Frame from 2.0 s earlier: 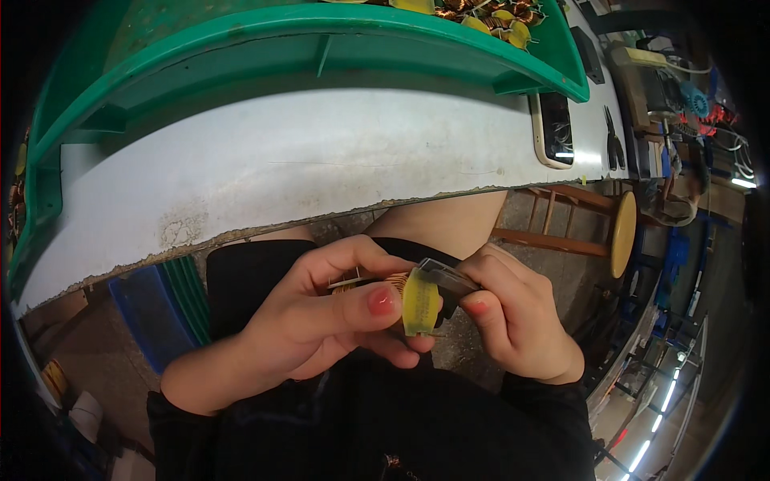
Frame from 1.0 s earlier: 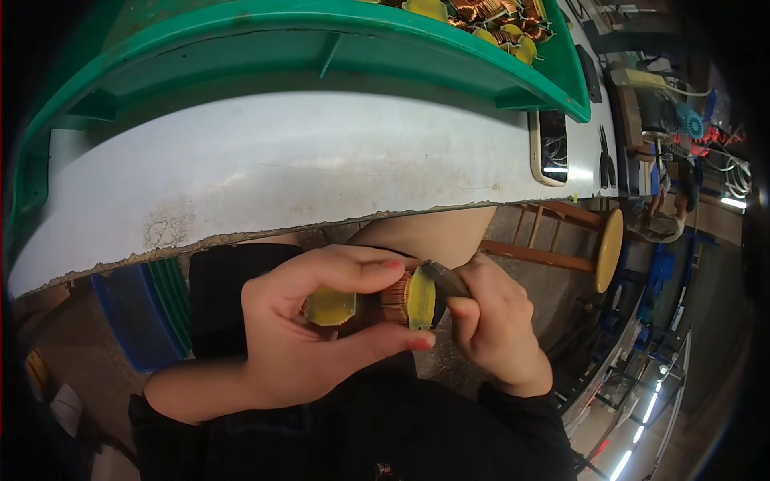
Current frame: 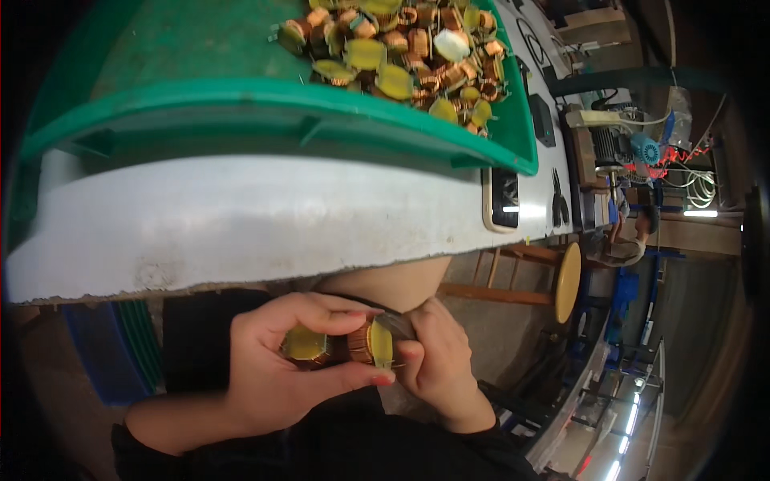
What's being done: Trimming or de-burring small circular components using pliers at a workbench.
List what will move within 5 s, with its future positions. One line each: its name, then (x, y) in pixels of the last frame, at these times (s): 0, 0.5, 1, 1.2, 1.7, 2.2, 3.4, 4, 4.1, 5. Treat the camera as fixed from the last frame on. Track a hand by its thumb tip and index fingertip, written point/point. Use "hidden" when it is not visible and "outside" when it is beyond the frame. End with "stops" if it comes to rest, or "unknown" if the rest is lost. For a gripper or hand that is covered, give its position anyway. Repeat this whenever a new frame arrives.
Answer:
flat-nose pliers with green handles: (402, 328) (416, 308) (415, 313) (412, 308) (436, 339) (422, 363) (458, 311) (440, 286) (435, 280) (391, 281)
copper coil with yellow base: (371, 342) (380, 322) (379, 325) (379, 325) (380, 321) (384, 339) (416, 347) hidden hidden hidden
copper coil with yellow base: (306, 345) (313, 330) (314, 330) (314, 331) (312, 326) (312, 338) (357, 349) hidden hidden hidden
left hand: (378, 383)/(358, 329) (382, 359)/(359, 315) unknown
right hand: (386, 334)/(397, 322) (402, 323)/(408, 314) (400, 323)/(406, 310) (398, 321)/(409, 306) (421, 344)/(414, 322) (400, 371)/(404, 339) (424, 326)/(422, 308) (453, 289)/(414, 292) (446, 287)/(408, 291) (392, 296)/(379, 295)

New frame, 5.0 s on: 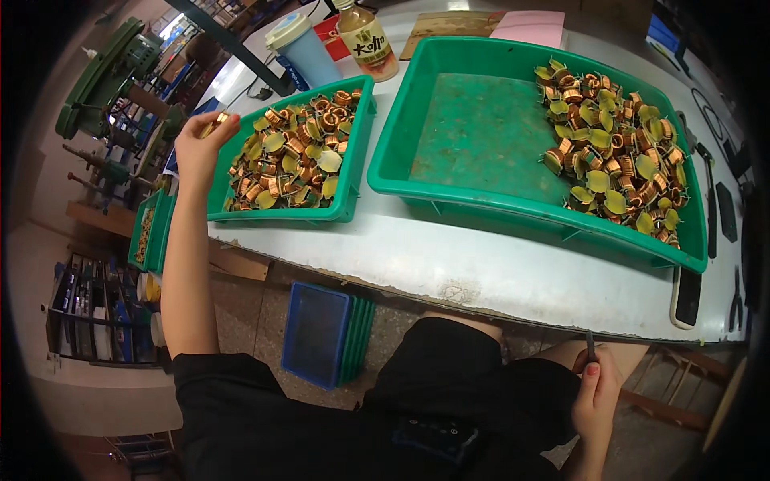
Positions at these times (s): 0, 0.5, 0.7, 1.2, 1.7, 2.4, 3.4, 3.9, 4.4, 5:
flat-nose pliers with green handles: (591, 354) (570, 365) (556, 361) (565, 371) (550, 377) (575, 404) (577, 357) (573, 358) (580, 352) (612, 348)
copper coil with yellow base: hidden hidden hidden hidden (564, 73) (541, 334) (555, 352) (552, 355) (561, 349) (566, 335)
left hand: (237, 119)/(227, 119) (312, 102)/(296, 98) (355, 88)/(344, 87) (556, 133)/(543, 96) (581, 100)/(558, 76) (526, 364)/(543, 294) (533, 384)/(551, 335) (534, 384)/(550, 338) (545, 377)/(555, 339) (552, 339)/(568, 316)
right hand: (588, 364)/(579, 364) (567, 376)/(568, 369) (557, 377)/(562, 367) (558, 384)/(563, 373) (548, 389)/(545, 383) (574, 420)/(553, 405) (572, 373)/(571, 367) (572, 373)/(573, 373) (569, 364)/(580, 359) (599, 363)/(599, 354)

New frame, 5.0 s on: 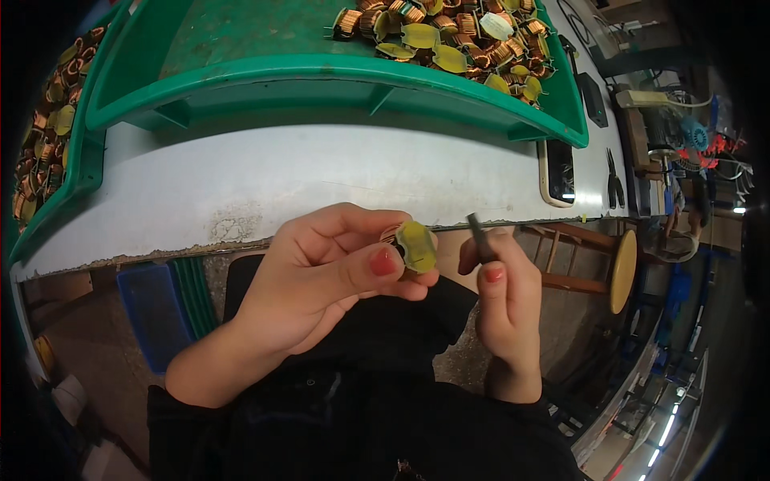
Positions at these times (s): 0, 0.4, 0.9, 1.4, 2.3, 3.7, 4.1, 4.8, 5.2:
flat-nose pliers with green handles: (484, 244) (458, 265) (451, 265) (448, 260) (457, 289) (492, 272) (473, 276) (474, 267) (486, 257)
copper coil with yellow base: (410, 248) (427, 271) (422, 272) (420, 268) (426, 272) (440, 292) (439, 294) (435, 280) (436, 264)
left hand: (390, 261)/(406, 218) (394, 263)/(428, 239) (408, 270)/(428, 239) (415, 299)/(406, 243) (418, 314)/(414, 254) (423, 296)/(447, 262) (424, 299)/(452, 280) (435, 319)/(434, 249) (436, 302)/(429, 231)
right hand: (471, 267)/(465, 255) (446, 279)/(450, 258) (438, 279)/(452, 263) (436, 270)/(455, 256) (440, 300)/(451, 274) (477, 285)/(481, 270) (458, 290)/(469, 268) (451, 281)/(471, 267) (465, 269)/(474, 264)

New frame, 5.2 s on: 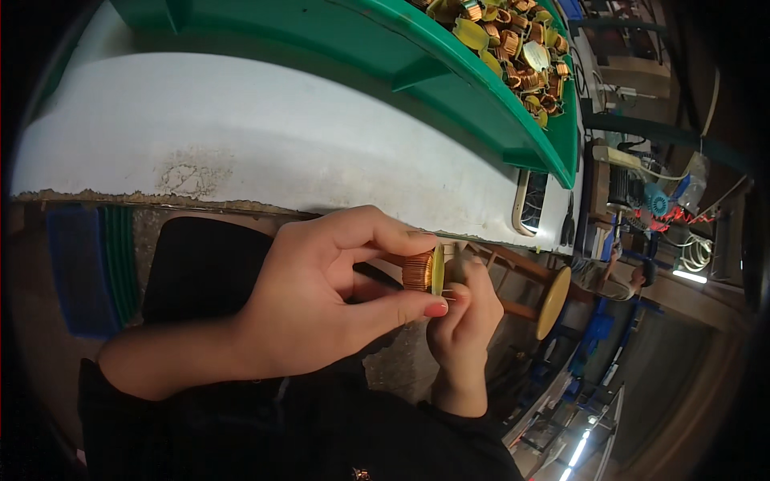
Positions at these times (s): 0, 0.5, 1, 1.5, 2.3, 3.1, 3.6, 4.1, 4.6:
flat-nose pliers with green handles: (457, 269) (462, 268) (482, 274) (453, 269) (456, 306) (455, 300) (466, 318) (470, 320) (470, 290)
copper coil with yellow base: (423, 271) (431, 282) (429, 279) (426, 278) (426, 280) (424, 280) (434, 295) (436, 294) hidden
left hand: (413, 311)/(426, 234) (419, 331)/(425, 270) (420, 331)/(426, 266) (416, 328)/(422, 264) (415, 334)/(415, 263) (414, 328)/(413, 268) (415, 333)/(427, 282) (422, 337)/(431, 276) outside
right hand: (436, 278)/(442, 273) (444, 289)/(438, 265) (459, 292)/(440, 273) (432, 283)/(434, 273) (438, 311)/(423, 289) (431, 316)/(428, 303) (448, 324)/(433, 300) (473, 327)/(443, 306) (488, 294)/(443, 289)

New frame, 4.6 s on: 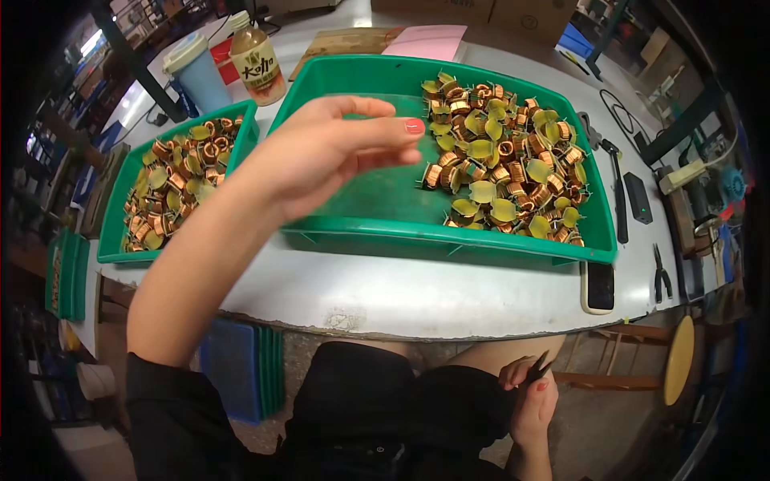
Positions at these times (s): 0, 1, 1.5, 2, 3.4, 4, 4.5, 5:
flat-nose pliers with green handles: (533, 374) (486, 370) (475, 367) hidden (530, 393) (517, 405) (500, 399) (500, 391)
copper coil with yellow base: (432, 176) (432, 176) (440, 175) hidden (432, 390) stops
left hand: (415, 132)/(406, 126) (406, 172)/(395, 171) (407, 173)/(422, 164) (411, 166)/(423, 158) (455, 427)/(476, 378) (453, 428)/(470, 381) (456, 428)/(463, 390) (460, 416)/(465, 383)
right hand: (543, 374)/(515, 378) (487, 383)/(488, 370) (478, 380)/(481, 367) unknown

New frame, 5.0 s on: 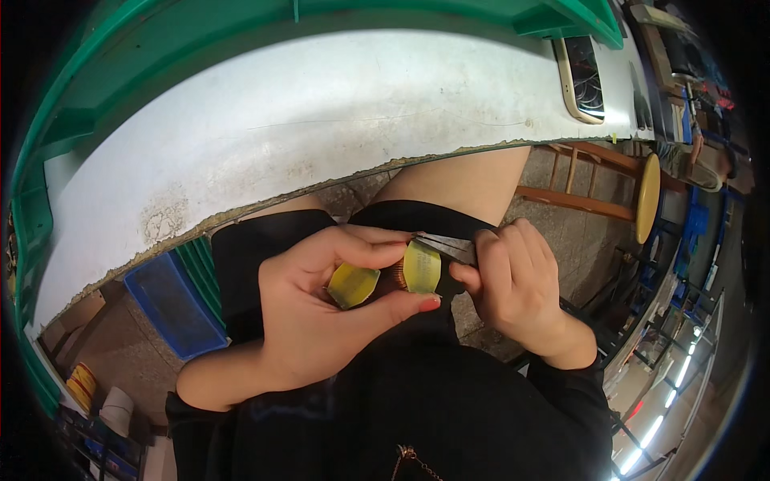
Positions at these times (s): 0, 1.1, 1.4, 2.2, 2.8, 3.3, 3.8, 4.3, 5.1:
flat-nose pliers with green handles: (460, 249) (475, 256) (469, 253) (526, 214) (488, 265) (494, 257) (511, 233) (512, 236) (500, 246)
copper coil with yellow base: (417, 267) (449, 274) (445, 273) (435, 234) (443, 261) (452, 255) (450, 272) (443, 260) (449, 265)
copper coil with yellow base: (353, 284) (381, 270) (377, 267) (376, 248) (385, 261) stops
left hand: (407, 306)/(396, 260) (426, 285)/(446, 238) (437, 305)/(446, 245) (441, 274)/(428, 216) (436, 304)/(427, 238) (438, 296)/(434, 243) (449, 302)/(450, 225) (433, 282)/(435, 224) (440, 286)/(442, 224)
right hand: (445, 259)/(475, 245) (457, 265)/(472, 238) (452, 268)/(477, 251) (484, 238)/(484, 228) (463, 279)/(475, 252) (464, 271)/(486, 246) (506, 251)/(503, 232) (490, 246)/(493, 231) (480, 255)/(489, 242)

